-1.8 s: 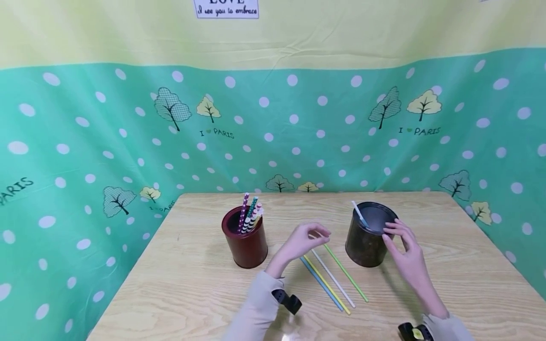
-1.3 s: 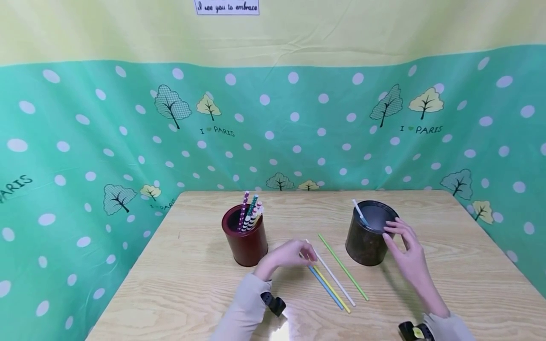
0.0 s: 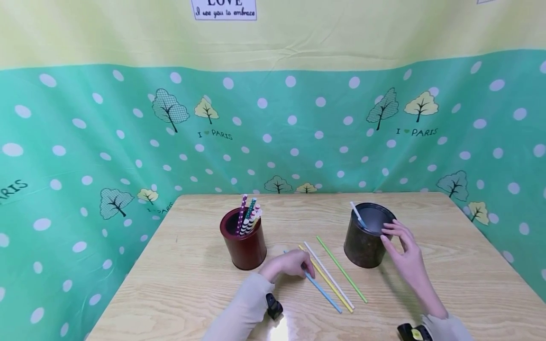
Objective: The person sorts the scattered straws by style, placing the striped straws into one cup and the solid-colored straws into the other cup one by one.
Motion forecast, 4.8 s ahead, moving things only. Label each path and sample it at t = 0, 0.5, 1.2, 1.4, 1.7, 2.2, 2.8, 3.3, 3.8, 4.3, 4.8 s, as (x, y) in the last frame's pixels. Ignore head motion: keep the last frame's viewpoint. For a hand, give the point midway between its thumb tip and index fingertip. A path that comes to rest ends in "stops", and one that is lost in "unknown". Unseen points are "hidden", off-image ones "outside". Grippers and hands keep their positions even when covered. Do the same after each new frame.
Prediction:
blue straw: (313, 282) (312, 282) (313, 282) (313, 280) (314, 273) (317, 266) (323, 256) (326, 236) (330, 212) (339, 205) (348, 206)
left hand: (306, 280) (305, 280) (306, 280) (306, 278) (306, 273) (314, 268) (323, 260) (325, 240) (332, 216) (339, 208) (346, 206)

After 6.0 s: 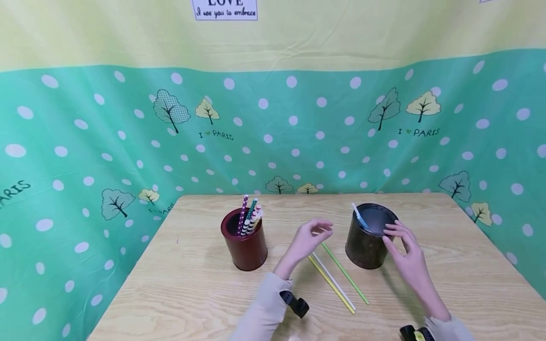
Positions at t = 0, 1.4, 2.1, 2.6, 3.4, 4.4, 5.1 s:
yellow straw: (326, 279) (324, 280) (323, 282) (324, 283) (328, 267) (330, 242) (325, 214)
left hand: (330, 231) (315, 275) (313, 279) (312, 278) (317, 267) (325, 251) (332, 228)

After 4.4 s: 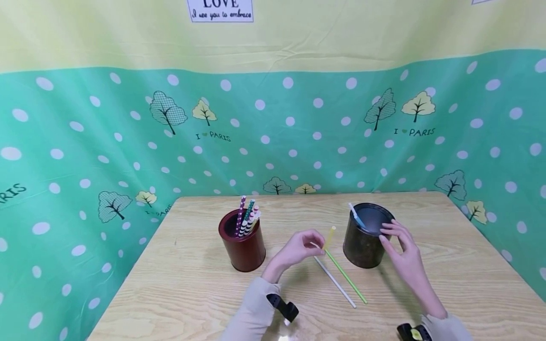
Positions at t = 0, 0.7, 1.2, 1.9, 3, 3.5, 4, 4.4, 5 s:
yellow straw: (328, 242) (322, 214) (330, 207) (341, 203) (360, 222) stops
left hand: (322, 251) (329, 228) (335, 214) (345, 208) (341, 213) (336, 244) (330, 260) (328, 268) (326, 275)

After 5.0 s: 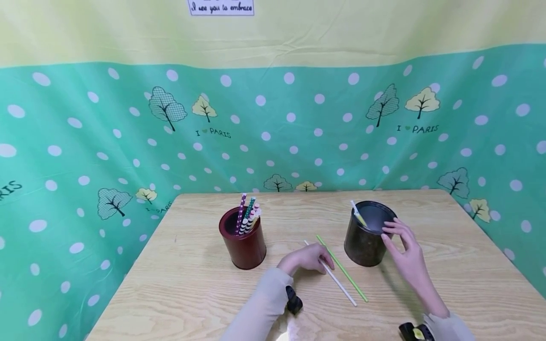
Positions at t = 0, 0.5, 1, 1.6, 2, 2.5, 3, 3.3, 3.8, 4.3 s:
white straw: (330, 273) (330, 273) (330, 275) (331, 268) (331, 264) (334, 261) (337, 253) (340, 245) (341, 225) (340, 202)
left hand: (327, 274) (327, 275) (327, 276) (329, 271) (329, 268) (333, 264) (337, 254) (338, 247) (339, 228) (339, 207)

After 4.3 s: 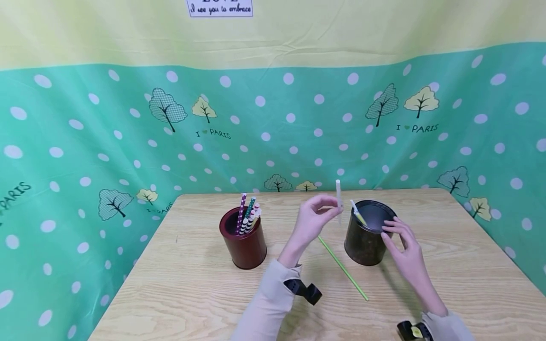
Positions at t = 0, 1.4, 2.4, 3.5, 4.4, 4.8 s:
white straw: (340, 202) (355, 198) (375, 209) stops
left hand: (339, 207) (354, 196) (338, 246) (338, 265) stops

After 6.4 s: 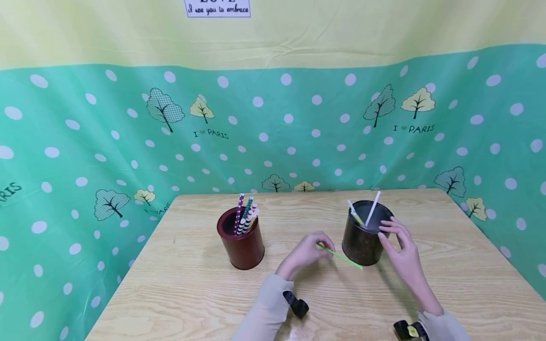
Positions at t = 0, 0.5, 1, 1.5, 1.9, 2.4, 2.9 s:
green straw: (332, 253) (328, 237) (328, 217) (329, 196) (338, 187) (355, 195) (359, 200)
left hand: (331, 255) (329, 240) (329, 224) (330, 201) (339, 191) (355, 198) (359, 205)

